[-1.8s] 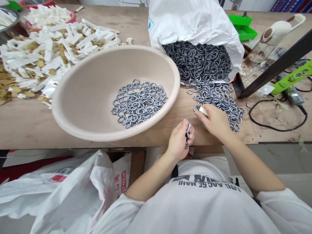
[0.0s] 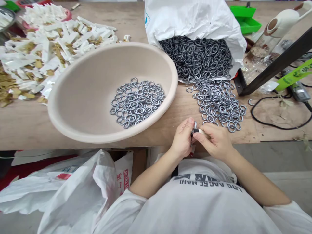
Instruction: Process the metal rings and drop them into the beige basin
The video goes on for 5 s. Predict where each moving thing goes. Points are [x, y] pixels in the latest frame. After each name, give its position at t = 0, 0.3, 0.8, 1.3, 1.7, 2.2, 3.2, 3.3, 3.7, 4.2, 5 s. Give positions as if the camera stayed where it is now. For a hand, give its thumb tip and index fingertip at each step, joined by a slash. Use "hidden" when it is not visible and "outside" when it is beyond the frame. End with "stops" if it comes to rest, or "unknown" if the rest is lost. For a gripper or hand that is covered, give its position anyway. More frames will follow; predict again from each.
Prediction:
small knife with white handle: [199, 131] [204, 111] [203, 122] [201, 120] [201, 127] [190, 93] [210, 118] [213, 121] [207, 129] [205, 124] [206, 124]
bunch of metal rings: [194, 131] [185, 134] [189, 126] [192, 130] [195, 130] [183, 132] [201, 133] [199, 132] [199, 133] hidden hidden
metal ring: [189, 90] [189, 90] [189, 90] [189, 90] [189, 90] [193, 101] [202, 128] [199, 125] [200, 127] hidden hidden
left hand: [195, 117]/[193, 130] [187, 119]/[185, 130] [187, 114]/[191, 120] [193, 117]/[196, 127] [196, 116]/[195, 128] [183, 116]/[183, 130] [202, 119]/[202, 129] [201, 119]/[200, 130] [204, 120]/[201, 132] unknown
right hand: [197, 132]/[204, 138] [200, 112]/[205, 110] [194, 122]/[196, 122] [193, 123]/[194, 120] [197, 130]/[204, 136] [187, 96]/[192, 92] [204, 120]/[203, 121] [204, 124]/[206, 125] [206, 126]/[209, 134] [205, 126]/[207, 127] [196, 122]/[196, 119]

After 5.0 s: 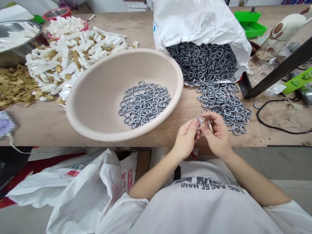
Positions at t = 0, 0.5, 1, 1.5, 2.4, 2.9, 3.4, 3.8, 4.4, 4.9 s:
small knife with white handle: [210, 125] [198, 125] [209, 114] [208, 118] [206, 128] [204, 103] [202, 86] [214, 115] [218, 118] [205, 128]
metal ring: [199, 122] [193, 122] [146, 111] hidden hidden hidden hidden hidden hidden hidden
bunch of metal rings: hidden hidden hidden hidden [201, 125] [208, 148] [182, 126] [201, 123] [204, 129] [200, 128]
left hand: [199, 119]/[199, 131] [193, 116]/[192, 129] [152, 117]/[159, 106] unknown
right hand: [201, 123]/[201, 120] [197, 129]/[197, 133] [204, 117]/[209, 113] unknown

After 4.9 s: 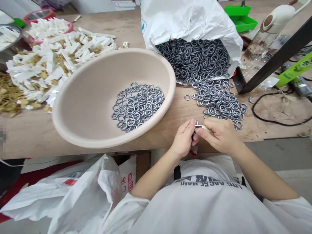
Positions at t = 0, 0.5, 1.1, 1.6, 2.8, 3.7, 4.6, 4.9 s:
small knife with white handle: [201, 127] [187, 97] [204, 117] [211, 119] [209, 110] [208, 114] [202, 97] [200, 93]
bunch of metal rings: [196, 127] [182, 130] [199, 126] [199, 124] [192, 127] [195, 130] [195, 135] [184, 127]
metal ring: [187, 98] [192, 108] [200, 125] [199, 123] [193, 126] hidden hidden hidden
left hand: [195, 120]/[196, 132] [185, 121]/[189, 120] [203, 128]/[200, 132] [199, 120]/[201, 129] [192, 123]/[193, 133] [194, 117]/[196, 132] [191, 122]/[194, 136] [184, 119]/[188, 116]
right hand: [198, 129]/[210, 135] [188, 99]/[190, 96] [199, 121]/[204, 130] [200, 120]/[198, 117] [203, 112]/[208, 113] [200, 119]/[201, 123] [197, 105]/[204, 112] [198, 95]/[202, 97]

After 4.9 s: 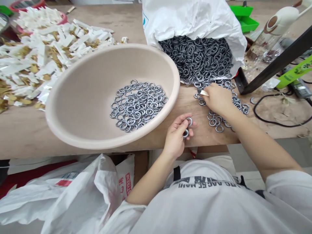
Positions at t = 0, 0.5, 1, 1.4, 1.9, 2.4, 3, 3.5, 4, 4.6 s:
small knife with white handle: [203, 93] [210, 120] [209, 125] [208, 109] [213, 104] [210, 124] [204, 129] [206, 116] [200, 113] [194, 109]
bunch of metal rings: [187, 127] [201, 126] [199, 127] [201, 135] [188, 131] [199, 132] [199, 132] [202, 137] [138, 90] hidden
left hand: [189, 118]/[191, 116] [202, 117]/[203, 127] [199, 116]/[199, 129] [200, 122]/[199, 135] [189, 116]/[193, 121] [199, 117]/[200, 129] [198, 115]/[198, 129] [201, 120]/[201, 135] [151, 88]/[147, 80] [279, 187]/[259, 177]
right hand: [201, 95]/[205, 97] [204, 122]/[199, 117] [201, 126]/[209, 130] [204, 112]/[211, 121] [202, 105]/[203, 109] [201, 125]/[201, 121] [200, 133]/[206, 135] [206, 121]/[211, 129] [211, 120]/[213, 128] [192, 112]/[193, 106]

